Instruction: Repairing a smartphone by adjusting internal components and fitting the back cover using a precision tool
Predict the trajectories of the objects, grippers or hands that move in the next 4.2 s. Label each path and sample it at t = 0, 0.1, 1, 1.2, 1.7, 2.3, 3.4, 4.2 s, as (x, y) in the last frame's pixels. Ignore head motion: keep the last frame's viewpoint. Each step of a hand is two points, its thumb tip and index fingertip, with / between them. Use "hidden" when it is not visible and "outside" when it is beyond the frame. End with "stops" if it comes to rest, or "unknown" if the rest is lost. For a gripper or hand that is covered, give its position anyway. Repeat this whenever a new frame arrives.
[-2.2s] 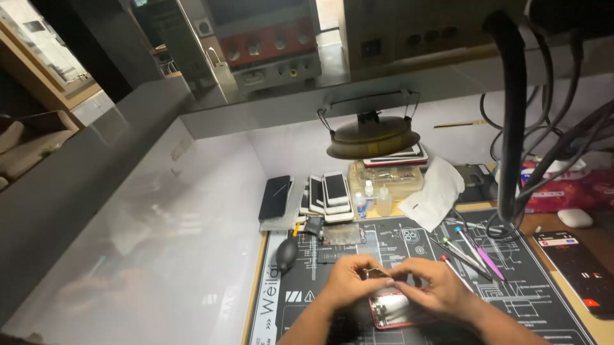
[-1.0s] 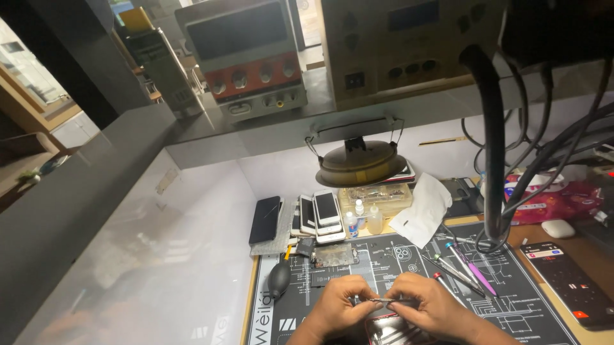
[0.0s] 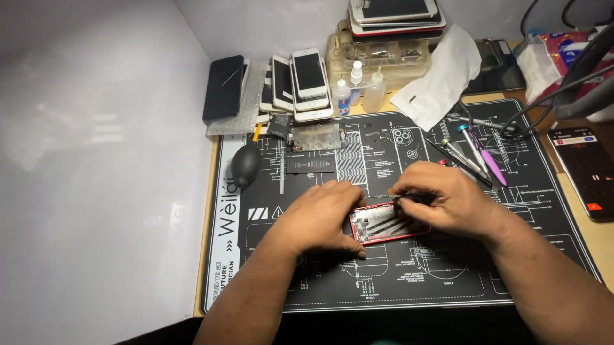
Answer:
red open phone housing: (389, 221) (389, 220) (382, 205) stops
narrow phone logic board: (390, 196) (390, 199) (377, 213) (374, 216) stops
left hand: (366, 260)/(357, 207) (366, 251)/(356, 206) (361, 230)/(356, 209) (358, 229)/(357, 212) (356, 226)/(358, 213) (356, 221)/(359, 213) stops
right hand: (399, 198)/(396, 197) (398, 202)/(394, 201) (394, 222)/(397, 215) (388, 217)/(394, 218) stops

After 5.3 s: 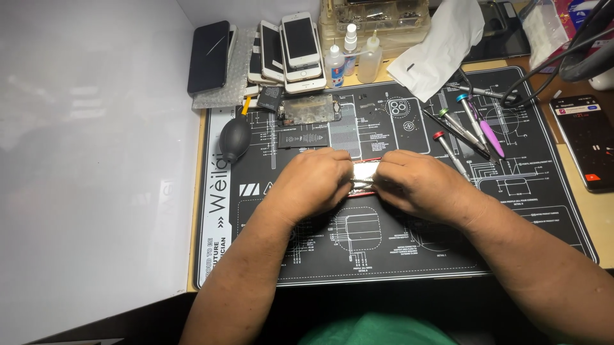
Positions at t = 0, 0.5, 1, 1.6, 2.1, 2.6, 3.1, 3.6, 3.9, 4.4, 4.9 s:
right hand: (381, 190)/(378, 180) (379, 190)/(380, 181) (379, 187)/(381, 181) (380, 185)/(380, 179) (382, 188)/(384, 183) (377, 188)/(386, 192) stops

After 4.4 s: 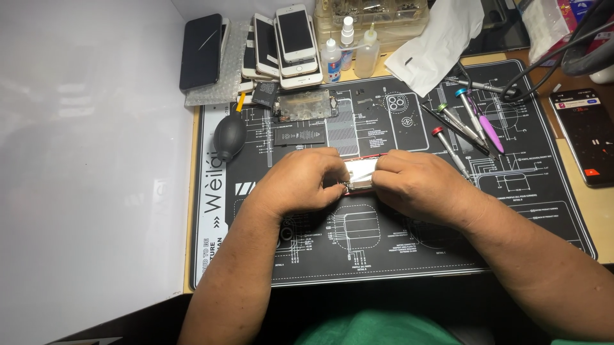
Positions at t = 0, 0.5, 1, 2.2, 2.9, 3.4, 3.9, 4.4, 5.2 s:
left hand: (341, 190)/(343, 184) (342, 189)/(344, 183) (341, 190)/(344, 185) (341, 189)/(344, 185) (347, 190)/(342, 185) (352, 185)/(344, 180) (349, 185)/(345, 179) (349, 185)/(347, 177) (347, 191)/(341, 179)

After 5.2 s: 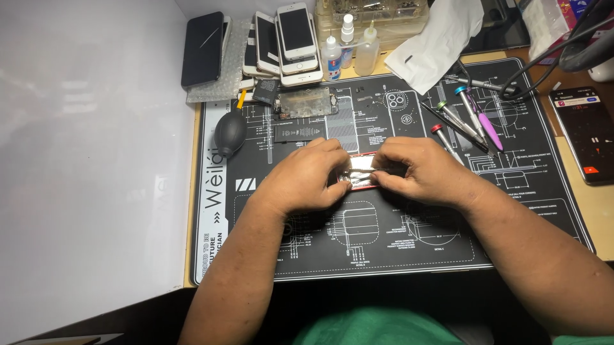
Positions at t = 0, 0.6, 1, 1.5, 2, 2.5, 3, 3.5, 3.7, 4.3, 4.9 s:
red open phone housing: (366, 170) (365, 169) (370, 172) (370, 172) (374, 171) (340, 200) stops
narrow phone logic board: (361, 171) (360, 174) (360, 164) (360, 168) (335, 170) (322, 141) (323, 146) (320, 149) (318, 156) (339, 147) (337, 158)
black spudger pry tool: (455, 127) (455, 127) (455, 127) (455, 127) (455, 127) (455, 127) (455, 127) (455, 127) (455, 127) (455, 127) (443, 122)
left hand: (347, 187)/(341, 175) (346, 186)/(345, 165) (336, 172)/(338, 168) (338, 167)/(342, 167) (321, 155)/(322, 149) (320, 157)/(324, 130) (316, 156)/(324, 147) (314, 163)/(318, 155) (316, 171)/(316, 165) (338, 156)/(340, 146) (333, 171)/(335, 164)
right hand: (375, 174)/(380, 172) (373, 180)/(381, 176) (380, 152)/(371, 149) (379, 163)/(368, 155) (393, 167)/(394, 150) (356, 248)/(368, 216) unknown

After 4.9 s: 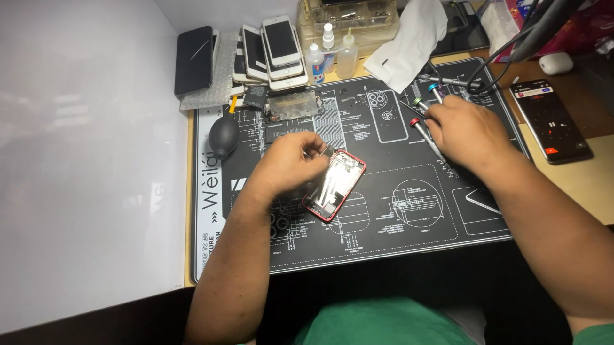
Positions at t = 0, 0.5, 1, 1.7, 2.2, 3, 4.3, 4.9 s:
narrow phone logic board: (325, 151) (330, 156) (329, 154) (328, 156) (323, 156) (331, 165) stops
black spudger pry tool: (419, 114) (402, 98) (360, 127) (356, 142) (374, 130) (391, 131) (384, 147) (385, 150)
left hand: (322, 163)/(324, 158) (324, 167)/(325, 165) (325, 162)/(327, 158) (326, 163)/(327, 157) (322, 162)/(322, 160) (326, 174)/(331, 169) (329, 184)/(329, 172) (327, 176)/(331, 171)
right hand: (428, 122)/(434, 119) (411, 102)/(413, 97) (390, 134)/(371, 124) (367, 147)/(367, 142) (373, 142)/(376, 163) (379, 141)/(372, 155) (363, 165)/(360, 165) (362, 170)/(361, 164)

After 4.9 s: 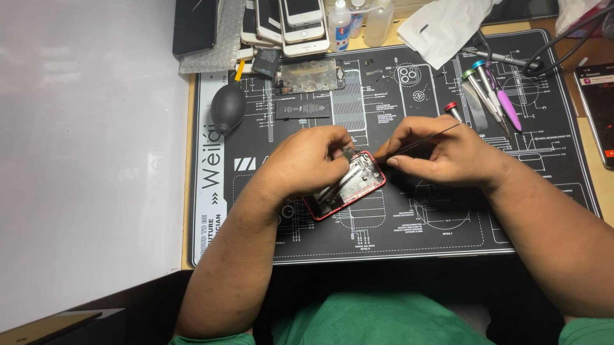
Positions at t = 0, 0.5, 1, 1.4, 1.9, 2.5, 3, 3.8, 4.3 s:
black spudger pry tool: (418, 142) (410, 145) (405, 139) stops
left hand: (344, 165)/(349, 158) (345, 171)/(345, 167) (350, 169)/(350, 165) (354, 169)/(355, 162) (359, 168)/(351, 164) stops

